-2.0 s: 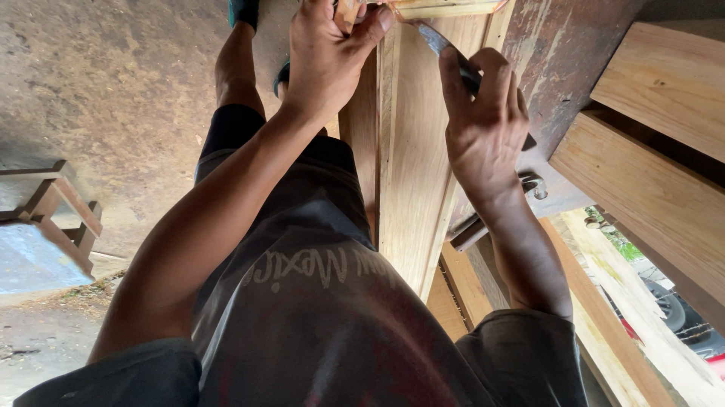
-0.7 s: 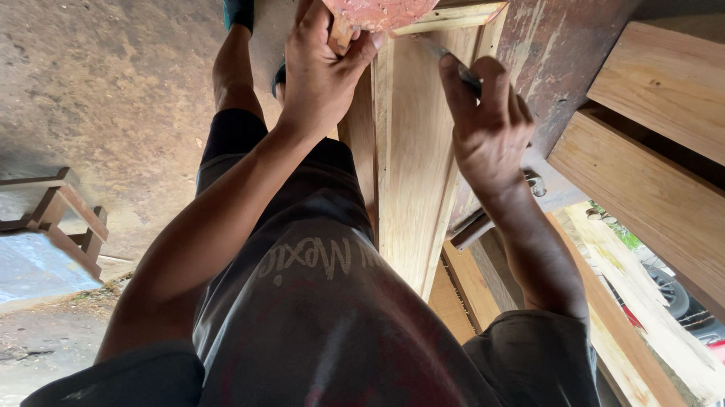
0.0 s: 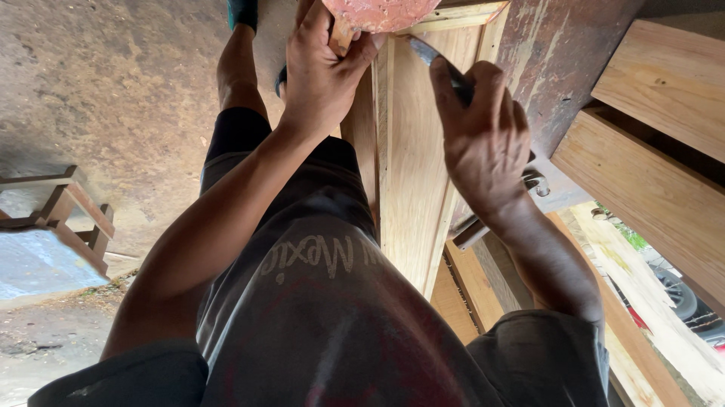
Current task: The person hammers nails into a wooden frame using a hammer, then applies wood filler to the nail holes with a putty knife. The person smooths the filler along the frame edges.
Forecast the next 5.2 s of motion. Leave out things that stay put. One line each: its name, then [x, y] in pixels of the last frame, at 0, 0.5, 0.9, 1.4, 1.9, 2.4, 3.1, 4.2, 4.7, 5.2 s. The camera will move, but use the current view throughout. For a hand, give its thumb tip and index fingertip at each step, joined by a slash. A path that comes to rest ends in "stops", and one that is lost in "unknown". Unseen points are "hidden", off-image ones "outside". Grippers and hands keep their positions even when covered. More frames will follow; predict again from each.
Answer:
round wooden paddle with pink filler: [381, 9] [381, 11] [381, 13] [381, 14] [381, 14] [383, 20] outside outside outside outside
pointed metal putty knife: [442, 66] [479, 62] [435, 69] [473, 54] [450, 75] [450, 64] [443, 94] [416, 88] [422, 95] [458, 100]
left hand: [382, 28]/[366, 9] [381, 27]/[362, 19] [381, 25]/[362, 19] [378, 29]/[359, 16] [381, 28]/[359, 23] [378, 31]/[357, 25] [369, 15]/[330, 18] [378, 15]/[344, 2] [377, 12]/outside [378, 14]/outside
right hand: [471, 82]/[441, 55] [493, 75]/[468, 54] [465, 80]/[434, 58] [498, 62]/[468, 47] [470, 86]/[446, 66] [473, 73]/[452, 53] [447, 126]/[456, 103] [431, 102]/[432, 78] [441, 110]/[442, 81] [458, 114]/[465, 90]

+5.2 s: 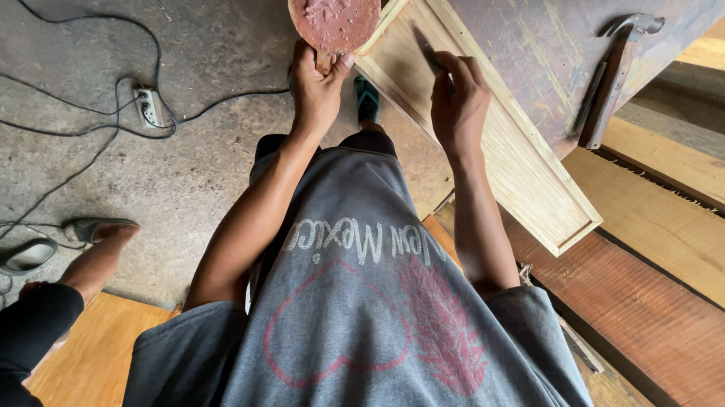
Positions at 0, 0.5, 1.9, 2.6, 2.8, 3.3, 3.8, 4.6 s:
pointed metal putty knife: [428, 53] [410, 23] [407, 22] [409, 14] [400, 30] [409, 30] [396, 45] [391, 36]
right hand: [436, 61]/[428, 44] [423, 36]/[414, 18] [417, 35]/[403, 21] [426, 33]/[411, 17] [418, 40]/[398, 26] [420, 37]/[403, 30] [419, 32]/[402, 27] [404, 51]/[396, 26]

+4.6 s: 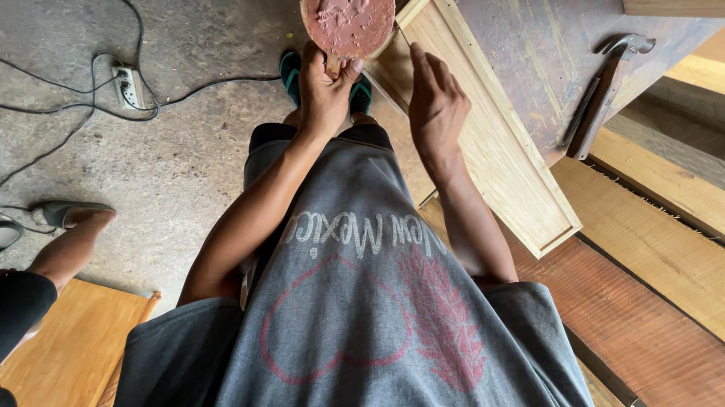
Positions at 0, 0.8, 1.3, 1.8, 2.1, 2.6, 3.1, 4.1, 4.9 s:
round wooden paddle with pink filler: [347, 19] [349, 26] [349, 22] [334, 11] [392, 41] [533, 160] [409, 191] [226, 262] [297, 242]
pointed metal putty knife: [408, 43] [404, 42] [412, 47] [455, 102] [480, 163] [499, 241] [542, 269] [458, 281] [579, 268]
left hand: [360, 59]/[345, 58] [360, 60]/[346, 55] [361, 59]/[345, 62] [349, 51]/[338, 46] [412, 103]/[406, 93] [524, 215]/[513, 211] [426, 220]/[418, 212] [242, 275]/[233, 279] [312, 246]/[308, 243]
right hand: [419, 59]/[414, 34] [417, 63]/[407, 48] [429, 48]/[413, 39] [489, 77]/[442, 75] [543, 159]/[472, 138] [552, 245]/[513, 201] [563, 273]/[535, 258] [453, 286]/[451, 275] [573, 271]/[572, 261]

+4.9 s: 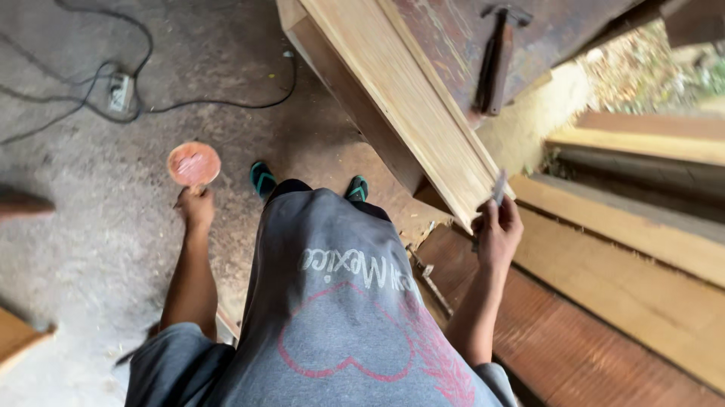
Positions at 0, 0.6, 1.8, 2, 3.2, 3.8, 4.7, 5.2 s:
round wooden paddle with pink filler: [194, 165] [196, 123] outside outside hidden [349, 1] outside [348, 75]
pointed metal putty knife: [496, 198] [504, 135] outside outside [506, 97] [505, 182] [428, 260] [410, 303]
left hand: [211, 179]/[207, 174] [235, 146]/[226, 145] outside outside outside [345, 42]/[338, 37] [291, 52]/[281, 43] [326, 115]/[315, 108]
right hand: [490, 200]/[489, 192] [501, 144]/[498, 140] outside outside [499, 102]/[505, 95] [502, 189]/[507, 185] [414, 260]/[418, 258] [397, 304]/[398, 301]

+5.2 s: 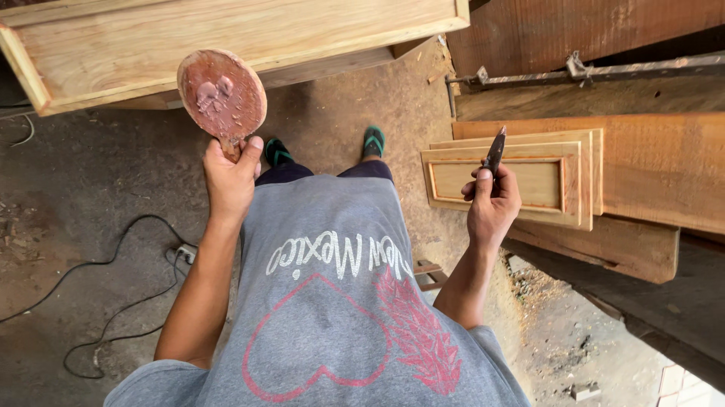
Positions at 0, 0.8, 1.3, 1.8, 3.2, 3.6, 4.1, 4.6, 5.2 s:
round wooden paddle with pink filler: [222, 96] [311, 76] [280, 71] [361, 119] [462, 64] [476, 52] [482, 35] [482, 30] [482, 21]
pointed metal putty knife: [494, 155] [623, 13] outside outside outside outside [453, 2] outside outside
left hand: [258, 140]/[247, 148] [349, 100]/[342, 110] [325, 62]/[316, 70] [388, 80]/[384, 93] [477, 11]/[466, 39] [471, 9]/[469, 35] [469, 1]/[470, 24] stops
right hand: [485, 170]/[484, 165] [616, 29]/[613, 26] outside outside outside outside outside outside outside

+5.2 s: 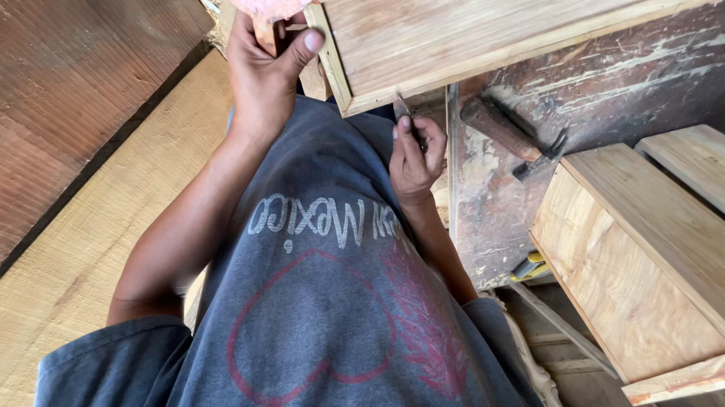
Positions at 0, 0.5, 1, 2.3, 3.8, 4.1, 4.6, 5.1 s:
round wooden paddle with pink filler: [270, 6] [269, 16] [268, 8] outside outside outside outside outside
pointed metal putty knife: [406, 116] [409, 114] [423, 123] [349, 25] [386, 92] [369, 89] [354, 41] [364, 61]
left hand: [318, 34]/[291, 6] [319, 39]/[292, 15] [319, 38]/[293, 13] [311, 33]/outside [312, 32]/outside [310, 29]/[286, 3] [313, 30]/outside [308, 31]/outside
right hand: [396, 117]/[398, 104] [412, 123]/[414, 118] [428, 134]/[433, 122] [375, 58]/[369, 38] [391, 111]/[380, 91] [388, 118]/[369, 95] [369, 64]/[360, 31] [380, 83]/[366, 61]

